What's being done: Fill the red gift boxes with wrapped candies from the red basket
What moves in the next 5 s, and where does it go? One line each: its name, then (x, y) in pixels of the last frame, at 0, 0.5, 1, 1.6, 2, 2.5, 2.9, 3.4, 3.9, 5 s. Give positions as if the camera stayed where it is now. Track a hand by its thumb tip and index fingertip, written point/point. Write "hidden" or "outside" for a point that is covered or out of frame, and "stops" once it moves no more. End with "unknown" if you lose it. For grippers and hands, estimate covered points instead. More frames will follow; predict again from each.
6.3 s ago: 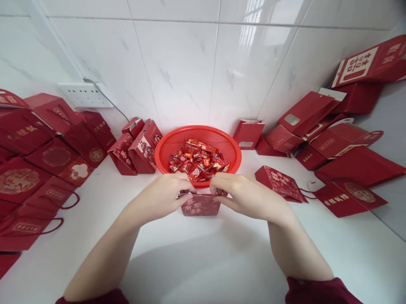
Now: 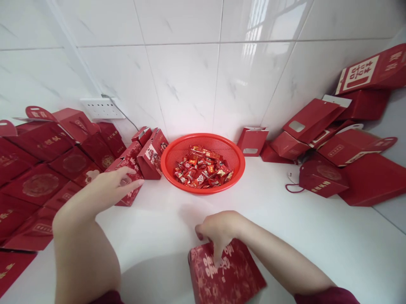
red floral gift box: (225, 270) (217, 238) (206, 214) (199, 219) (206, 225) (205, 234) (207, 224) (210, 218) (209, 217) (204, 217)
left hand: (143, 180)/(137, 178) (166, 186)/(171, 182) (191, 208)/(208, 200) (206, 204)/(204, 210) (195, 202)/(201, 194) (196, 215)/(200, 217) (199, 201)/(195, 211) (205, 201)/(197, 208) (203, 213)/(202, 205) (199, 222)/(213, 201)
right hand: (220, 275)/(202, 246) (217, 223)/(216, 222) (216, 183)/(210, 185) (220, 204)/(213, 205) (217, 202)/(212, 209) (223, 225)/(215, 230) (223, 209)/(213, 212) (227, 202)/(213, 202) (225, 204)/(210, 198) (210, 208)/(206, 195)

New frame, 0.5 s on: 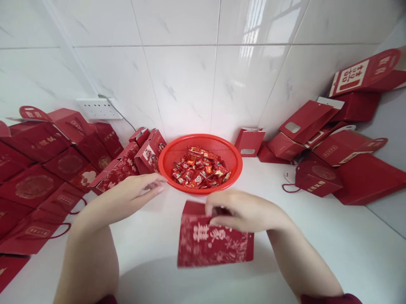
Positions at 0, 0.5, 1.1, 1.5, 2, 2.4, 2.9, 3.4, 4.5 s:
red floral gift box: (214, 238) (203, 215) (197, 220) (204, 224) (203, 232) (205, 223) (207, 218) (207, 218) (202, 218)
left hand: (164, 187)/(169, 183) (189, 209)/(205, 200) (204, 205)/(202, 211) (193, 202)/(199, 195) (193, 216)/(197, 218) (197, 202)/(193, 212) (203, 202)/(195, 209) (201, 213)/(200, 205) (196, 223)/(210, 201)
right hand: (214, 223)/(214, 223) (213, 184)/(208, 185) (217, 205)/(211, 205) (215, 202)/(209, 210) (221, 225)/(213, 230) (220, 209)/(211, 213) (224, 202)/(211, 203) (222, 204)/(208, 199) (208, 209)/(204, 195)

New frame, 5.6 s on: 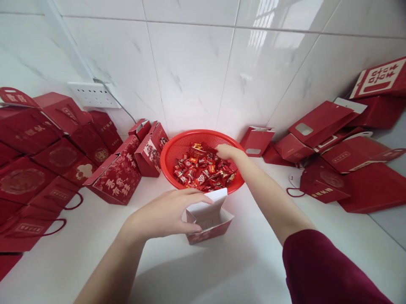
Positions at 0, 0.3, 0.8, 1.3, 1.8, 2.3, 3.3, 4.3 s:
large red candy packet: (222, 158) (223, 147) (213, 203) (222, 195) (203, 221) stops
white and red candy packet: hidden hidden hidden hidden hidden (203, 178) hidden (193, 166)
right hand: (213, 155)/(214, 154) (227, 148)/(223, 149) (223, 204)/(218, 201) (238, 189)/(231, 187) (249, 174)/(235, 169) (227, 179)/(218, 171) (189, 190)/(180, 184) (190, 146)/(192, 154)

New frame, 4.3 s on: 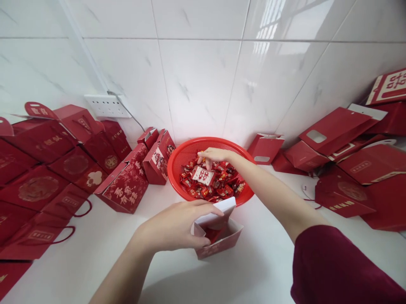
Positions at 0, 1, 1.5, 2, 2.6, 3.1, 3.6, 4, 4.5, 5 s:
white and red candy packet: (202, 175) (208, 198) stops
red wrapped candy: hidden hidden (214, 191) (233, 174) (221, 217) (218, 232) hidden hidden hidden hidden
left hand: (211, 242)/(227, 228) (211, 243)/(227, 230) (211, 242)/(230, 224) (210, 240)/(229, 221) (209, 236)/(214, 225) (208, 240)/(226, 218) stops
right hand: (198, 153)/(199, 161) (204, 185)/(196, 184) (218, 185)/(211, 184) (235, 181)/(234, 175) (228, 221)/(222, 219) (229, 162)/(225, 165) (217, 183)/(215, 178) (224, 181)/(217, 179) (219, 183)/(214, 184) (213, 186)/(206, 178)

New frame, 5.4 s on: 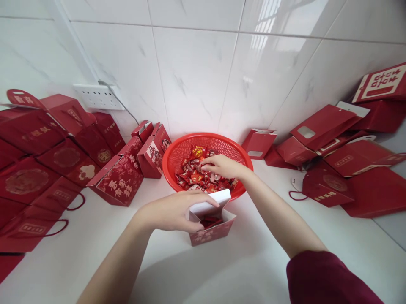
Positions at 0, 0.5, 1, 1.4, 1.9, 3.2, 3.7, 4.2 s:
red floral gift box: (211, 224) (215, 231) (217, 231) (214, 230) (211, 236) (207, 239) (167, 205) (143, 185)
red wrapped candy: (208, 169) (231, 203) hidden hidden hidden hidden hidden hidden
left hand: (203, 231)/(221, 210) (205, 230)/(219, 207) (211, 227)/(225, 203) (204, 211)/(212, 207) (203, 217)/(213, 207) (198, 227)/(183, 236) unknown
right hand: (204, 167)/(200, 169) (234, 208)/(226, 203) (229, 221)/(216, 192) (223, 210)/(217, 214) (210, 217)/(215, 225) (208, 225)/(216, 236) (249, 202)/(240, 192) (251, 199)/(241, 189)

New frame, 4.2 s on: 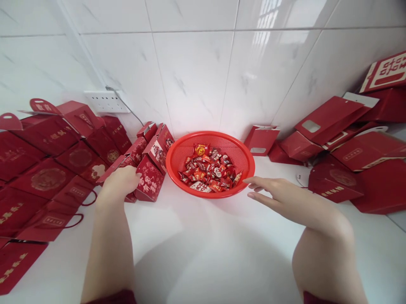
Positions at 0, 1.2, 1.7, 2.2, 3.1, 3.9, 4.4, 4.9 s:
plain red gift box with window: (382, 189) (397, 182) (381, 185) (352, 189) (218, 237) (220, 221) (221, 226) (212, 232)
right hand: (250, 192)/(241, 183) outside unknown

